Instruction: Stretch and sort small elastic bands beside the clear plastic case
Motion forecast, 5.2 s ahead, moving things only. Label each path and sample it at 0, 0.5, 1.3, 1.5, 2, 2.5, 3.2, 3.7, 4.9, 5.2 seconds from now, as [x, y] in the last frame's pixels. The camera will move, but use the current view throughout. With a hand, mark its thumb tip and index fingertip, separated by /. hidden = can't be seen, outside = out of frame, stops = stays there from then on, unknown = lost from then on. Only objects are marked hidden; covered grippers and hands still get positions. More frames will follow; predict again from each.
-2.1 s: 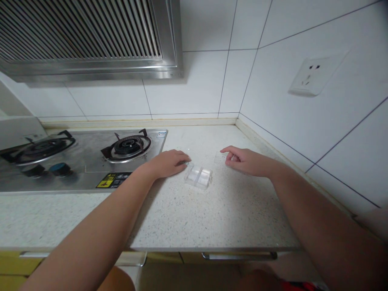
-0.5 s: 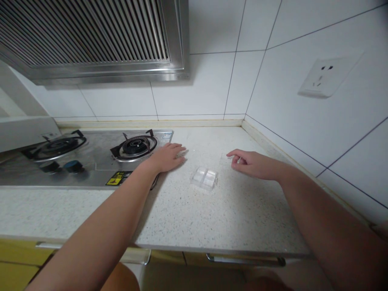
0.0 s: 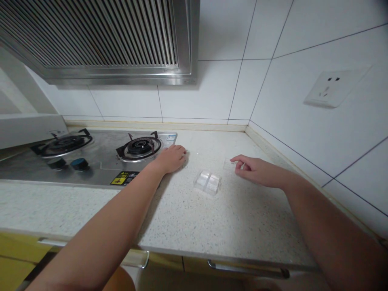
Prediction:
small pink elastic band: hidden hidden hidden hidden [181, 163] [181, 158] [182, 163] [181, 153] [205, 162] [205, 162]

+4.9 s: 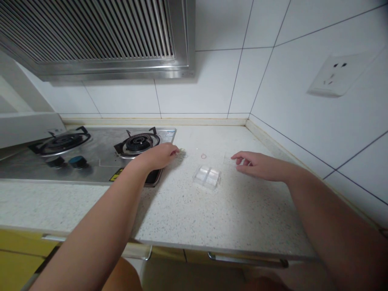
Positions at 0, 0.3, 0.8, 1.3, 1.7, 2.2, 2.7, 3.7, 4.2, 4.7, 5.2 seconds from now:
clear plastic compartment case: [207, 177] [207, 177] [207, 177] [207, 177] [207, 177] [207, 177] [207, 177] [207, 177] [209, 176] [185, 147] [179, 147]
small yellow elastic band: hidden hidden hidden hidden hidden [188, 155] [180, 150] hidden hidden hidden hidden
left hand: [176, 156]/[180, 156] [182, 160]/[187, 161] [198, 163]/[205, 159] unknown
right hand: [237, 167]/[233, 160] [236, 167]/[232, 160] [237, 167]/[232, 158] [237, 167]/[232, 159] [238, 167]/[232, 159] [237, 168]/[232, 160] [237, 168]/[232, 159] [236, 163]/[233, 155] [233, 169]/[231, 154] stops

